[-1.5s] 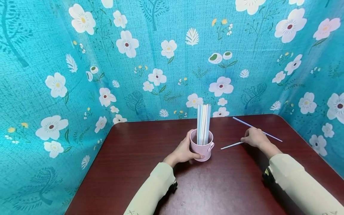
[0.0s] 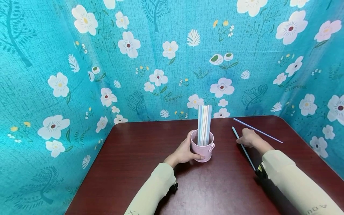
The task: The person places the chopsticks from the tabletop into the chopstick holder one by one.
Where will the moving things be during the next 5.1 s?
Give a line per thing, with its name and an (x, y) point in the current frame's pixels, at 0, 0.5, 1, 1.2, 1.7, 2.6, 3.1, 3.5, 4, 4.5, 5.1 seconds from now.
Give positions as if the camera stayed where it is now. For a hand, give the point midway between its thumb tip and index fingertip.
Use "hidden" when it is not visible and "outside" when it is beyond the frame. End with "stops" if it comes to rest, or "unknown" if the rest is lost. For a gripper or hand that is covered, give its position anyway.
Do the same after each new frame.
light blue chopstick: (243, 148) (239, 136) (233, 119) (232, 115) (228, 105) (211, 111) (206, 124) (205, 128) (205, 130) hidden hidden
right hand: (243, 141) (240, 130) (235, 114) (233, 111) (231, 103) (214, 112) (208, 121) (208, 126) (208, 130) (214, 123) (242, 108)

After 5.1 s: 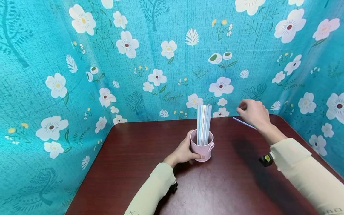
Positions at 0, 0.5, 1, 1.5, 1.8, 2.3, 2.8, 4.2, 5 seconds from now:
lavender-blue chopstick: (256, 129) (256, 129) (257, 129) (257, 129) (257, 129) (249, 133) (247, 137) (242, 142) (238, 116)
right hand: (241, 108) (252, 117) (259, 125) (260, 129) (258, 130) (253, 133) (249, 138) (241, 141) (239, 116)

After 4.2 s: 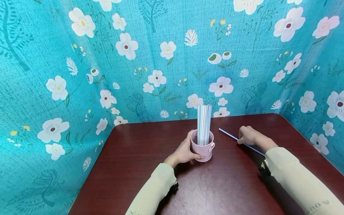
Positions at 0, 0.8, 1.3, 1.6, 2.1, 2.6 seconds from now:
lavender-blue chopstick: (242, 142) (237, 116) (225, 106) (218, 104) (203, 122) hidden
right hand: (242, 141) (239, 116) (228, 107) (220, 107) (207, 122) unknown

